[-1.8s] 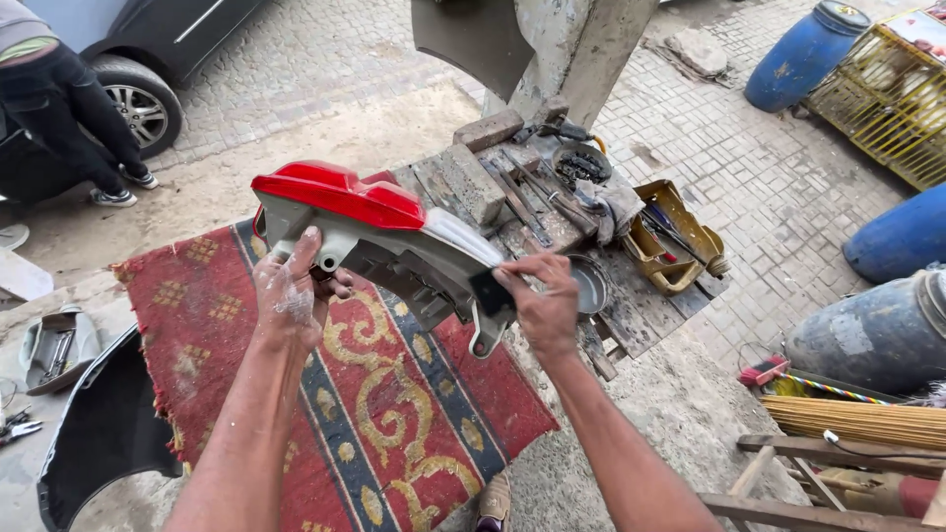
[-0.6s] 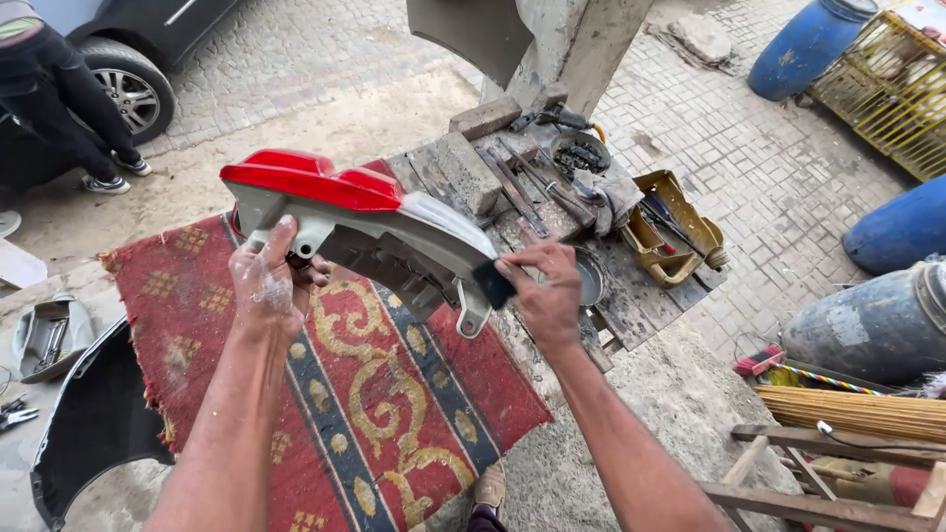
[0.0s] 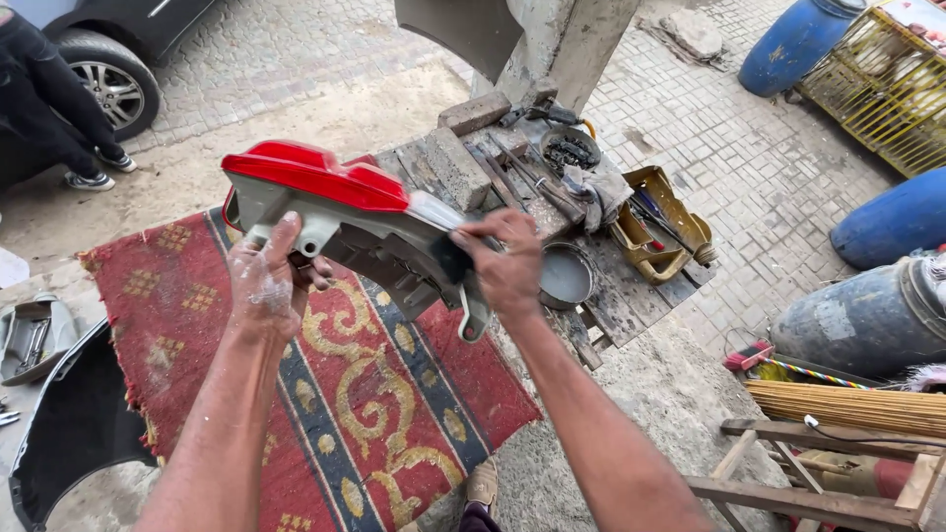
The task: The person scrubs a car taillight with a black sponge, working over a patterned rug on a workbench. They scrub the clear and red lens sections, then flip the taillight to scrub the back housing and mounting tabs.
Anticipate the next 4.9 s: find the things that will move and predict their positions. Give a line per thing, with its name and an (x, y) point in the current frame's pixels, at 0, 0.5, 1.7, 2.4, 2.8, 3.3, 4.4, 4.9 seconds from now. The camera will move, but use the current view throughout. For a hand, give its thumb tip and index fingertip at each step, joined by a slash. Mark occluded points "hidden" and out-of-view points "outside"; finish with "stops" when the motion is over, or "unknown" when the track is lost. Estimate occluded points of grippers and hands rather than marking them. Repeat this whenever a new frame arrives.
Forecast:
red and clear car taillight: (361, 225) (358, 227) (393, 212) (389, 211) (387, 209) (385, 211) (429, 267) (413, 204)
small black sponge: (451, 257) (449, 261) (416, 208) (461, 239) (448, 234) (432, 231) (365, 180) (478, 242)
left hand: (290, 214)/(297, 228) (283, 218)/(288, 234) (354, 195)/(356, 216) (349, 203)/(359, 227) (346, 201)/(356, 226) (341, 199)/(349, 225) (394, 217)/(402, 250) (368, 199)/(373, 222)
right hand: (456, 234)/(466, 225) (451, 239)/(461, 229) (427, 187)/(434, 181) (462, 212)/(469, 206) (451, 208)/(456, 204) (436, 198)/(439, 194) (371, 150)/(372, 149) (487, 225)/(496, 220)

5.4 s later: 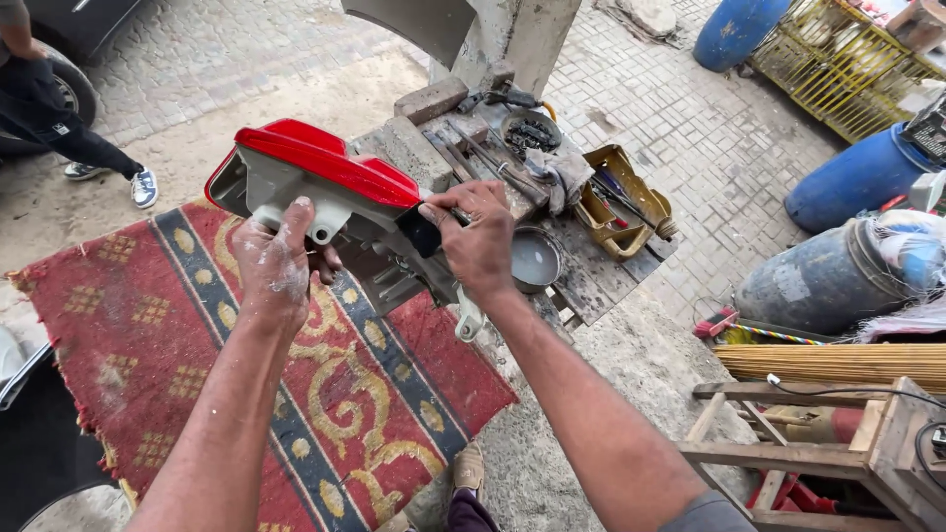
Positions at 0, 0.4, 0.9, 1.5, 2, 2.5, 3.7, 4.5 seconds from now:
red and clear car taillight: (352, 205) (354, 204) (343, 202) (347, 201) (326, 203) (319, 203) (429, 244) (437, 244)
small black sponge: (420, 231) (435, 239) (415, 228) (469, 260) (467, 266) (469, 265) (479, 188) (503, 130)
left hand: (299, 200)/(308, 222) (299, 196)/(306, 216) (288, 198)/(297, 218) (281, 194)/(290, 212) (258, 195)/(264, 214) (237, 194)/(244, 206) (376, 178)/(382, 176) (440, 139)/(419, 171)
right hand: (430, 207)/(436, 201) (445, 216)/(451, 210) (424, 209)/(428, 204) (472, 239)/(478, 234) (470, 245)/(477, 238) (473, 248)/(479, 242) (488, 165)/(468, 156) (464, 163)/(485, 126)

